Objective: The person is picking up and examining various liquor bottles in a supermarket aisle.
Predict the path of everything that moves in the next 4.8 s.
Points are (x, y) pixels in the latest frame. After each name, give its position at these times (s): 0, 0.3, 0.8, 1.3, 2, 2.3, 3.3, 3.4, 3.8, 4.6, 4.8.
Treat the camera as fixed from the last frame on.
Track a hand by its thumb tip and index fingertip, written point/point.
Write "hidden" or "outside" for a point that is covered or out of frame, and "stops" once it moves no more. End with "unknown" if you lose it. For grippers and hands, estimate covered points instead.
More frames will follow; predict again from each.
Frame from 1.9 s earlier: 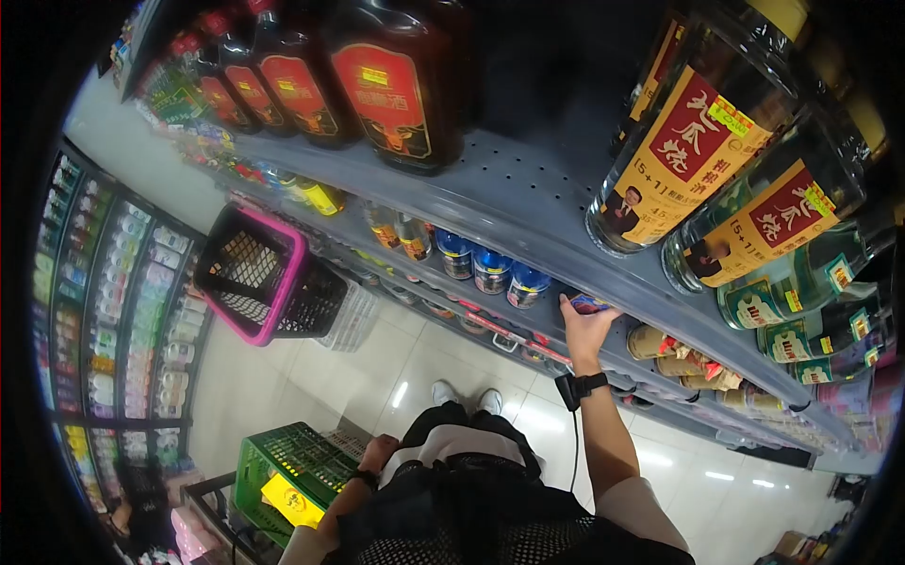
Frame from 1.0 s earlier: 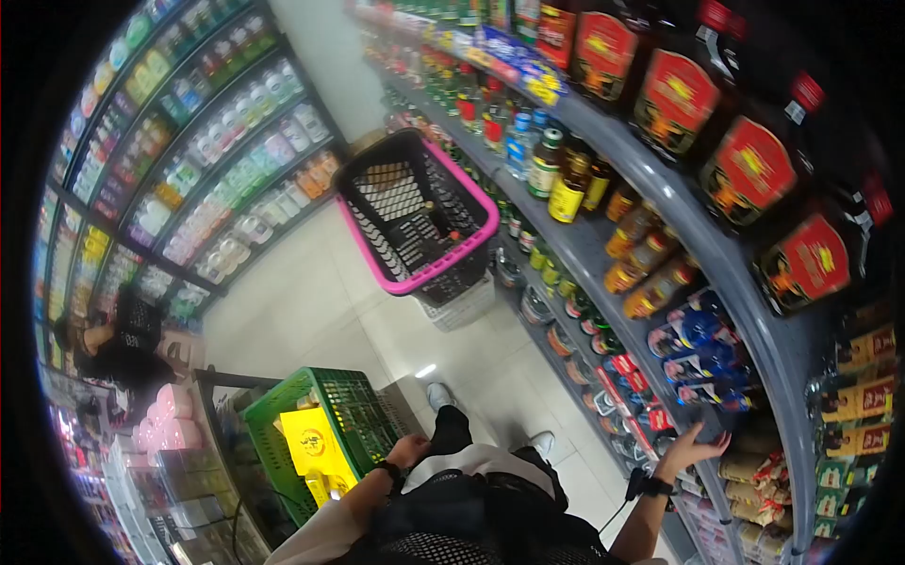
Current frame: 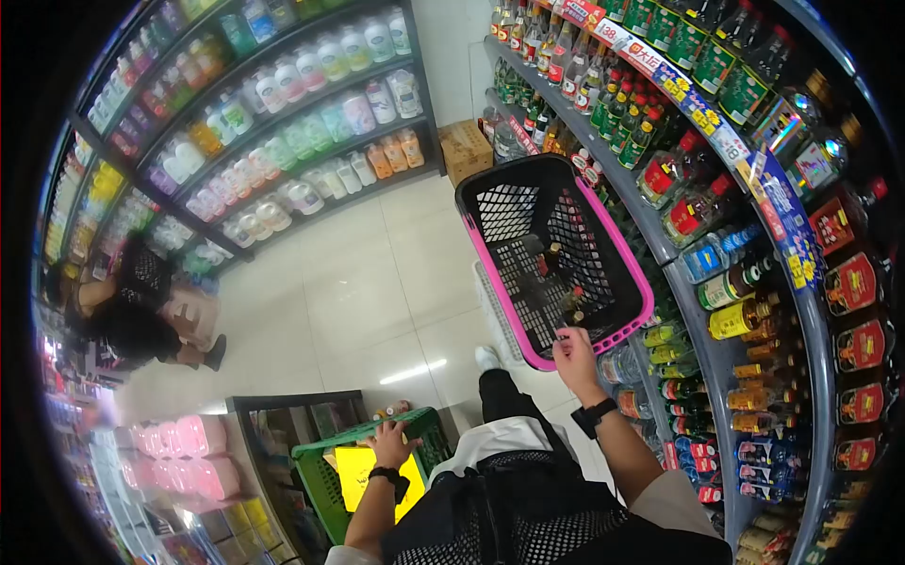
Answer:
small dark bottle with red label and gold cap: (546, 260) (546, 260) (551, 250) (552, 246) (557, 182) (533, 162) (666, 386) (669, 438) (652, 511) (719, 545) (739, 538)
left hand: (421, 440)/(405, 421) (414, 426)/(405, 409) (368, 358)/(363, 364) (370, 270)/(367, 276) (526, 140)/(536, 138) (527, 142)/(556, 127) (671, 392)/(695, 376) (677, 454)/(706, 436) (658, 507)/(693, 515) (735, 532)/(759, 533) (749, 509)/(757, 501)
right hand: (556, 342)/(559, 331) (545, 261)/(548, 258) (543, 228)/(554, 234) (554, 223)/(559, 228) (569, 152)/(576, 159) (547, 112)/(557, 114) (673, 374)/(713, 403) (676, 430)/(711, 467) (675, 498)/(687, 526) (747, 530)/(752, 538) (760, 522)/(767, 538)

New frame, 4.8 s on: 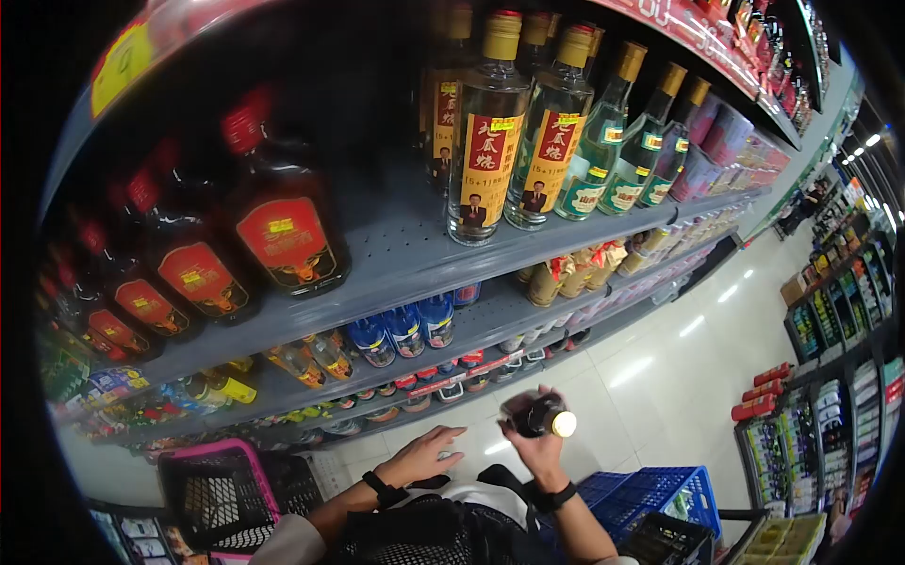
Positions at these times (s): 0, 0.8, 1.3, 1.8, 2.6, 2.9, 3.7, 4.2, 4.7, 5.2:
small dark bottle with red label and gold cap: (539, 415) (529, 313) (533, 314) (525, 310) stops
small dark bottle with blue label: (273, 485) (273, 485) (273, 485) (273, 485) (273, 485) (280, 494) (301, 518) (189, 552) outside (249, 554)
left hand: (462, 456)/(465, 428) (485, 528)/(477, 527) (487, 535)/(482, 537) outside outside outside outside outside outside/(189, 560) outside/(249, 560)
right hand: (498, 425)/(545, 388) (511, 311)/(534, 289) (510, 316)/(539, 292) (507, 343)/(543, 319) outside (258, 551)/(259, 545) (293, 523)/(298, 518) (181, 556)/(180, 548) outside outside/(217, 544)

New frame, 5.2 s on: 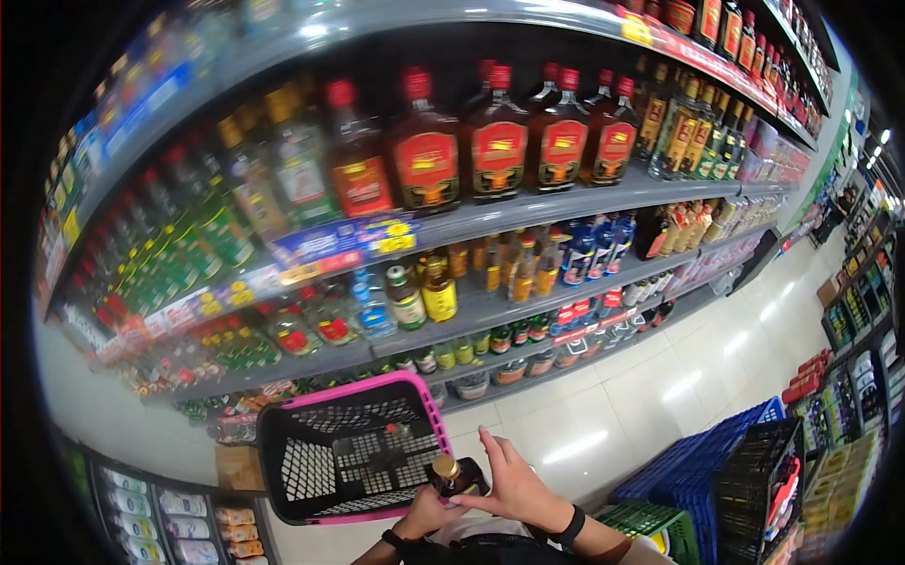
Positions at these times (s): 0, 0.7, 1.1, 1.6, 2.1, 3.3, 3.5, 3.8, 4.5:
small dark bottle with blue label: (454, 479) (661, 397) (689, 343) (677, 249) (663, 235) (659, 257) (664, 258) (651, 267) (651, 267)
left hand: (472, 501)/(468, 479) (644, 426)/(651, 397) (554, 401)/(544, 396) (566, 367)/(556, 372) (571, 418)/(567, 418) (639, 498)/(629, 499) (618, 523)/(614, 524) (556, 562)/(554, 561) outside
right hand: (458, 497)/(486, 429) (649, 413)/(672, 382) (668, 350)/(684, 339) (662, 250)/(668, 246) (651, 240)/(661, 229) (647, 269)/(662, 253) (651, 273)/(670, 254) (618, 374)/(628, 364) (426, 549)/(425, 547)

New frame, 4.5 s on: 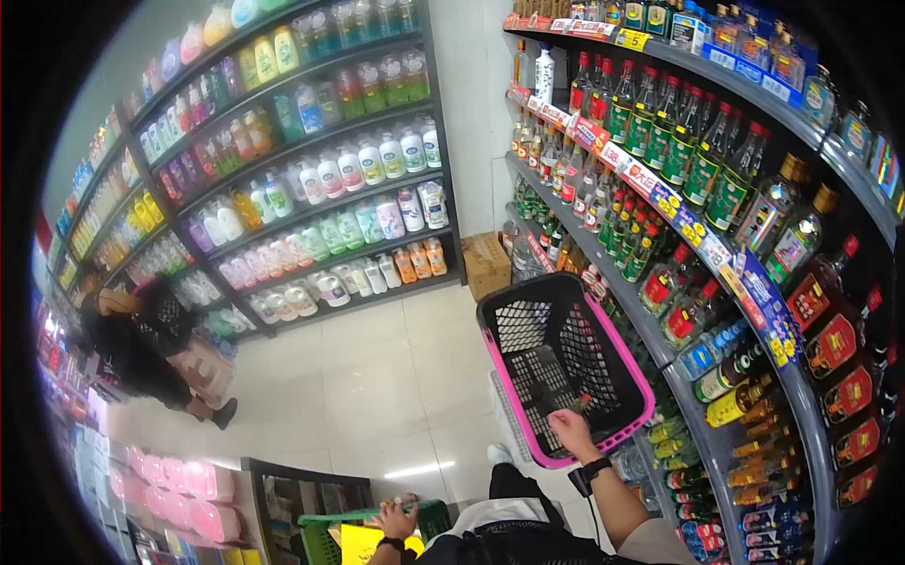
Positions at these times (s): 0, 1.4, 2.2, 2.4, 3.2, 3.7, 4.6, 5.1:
clear bottle with yellow label and red cap: (577, 401) hidden (514, 167) (534, 167) (697, 311) (671, 518) (740, 479) (775, 415)

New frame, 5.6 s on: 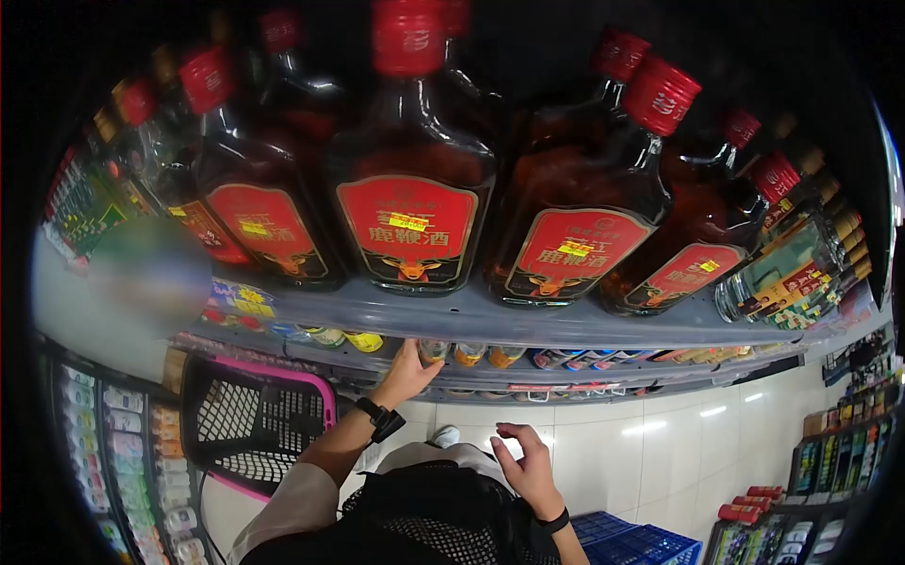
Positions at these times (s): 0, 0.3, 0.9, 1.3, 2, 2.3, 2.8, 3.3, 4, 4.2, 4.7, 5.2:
small dark bottle with red label and gold cap: (677, 342) (677, 342) (677, 342) (677, 342) (677, 342) (677, 342) (687, 357) (705, 377) outside outside outside (232, 493)
left hand: (441, 357)/(428, 331) (442, 359)/(429, 331) (447, 360)/(431, 325) (439, 362)/(429, 328) (475, 434)/(467, 431) (510, 498)/(501, 493) (524, 526)/(515, 526) (572, 506)/(565, 501) outside outside outside outside
right hand: (494, 438)/(501, 422) (494, 437)/(502, 419) (508, 437)/(515, 421) (518, 446)/(524, 428) (670, 424)/(671, 412) (707, 406)/(709, 394) (723, 340)/(724, 333) (732, 385)/(740, 373) outside outside outside (204, 491)/(207, 488)

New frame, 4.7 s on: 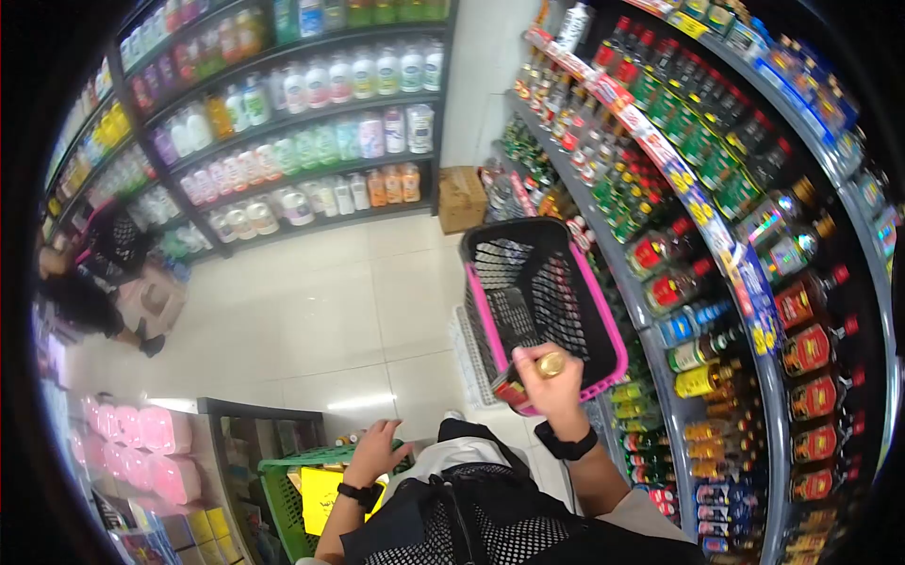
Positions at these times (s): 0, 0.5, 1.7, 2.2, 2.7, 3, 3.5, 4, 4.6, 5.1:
small dark bottle with red label and gold cap: (523, 377) (507, 277) hidden hidden hidden (505, 266) stops
left hand: (413, 443)/(402, 418) (362, 399)/(353, 398) unknown
right hand: (519, 350)/(525, 353) (506, 245)/(509, 248) unknown

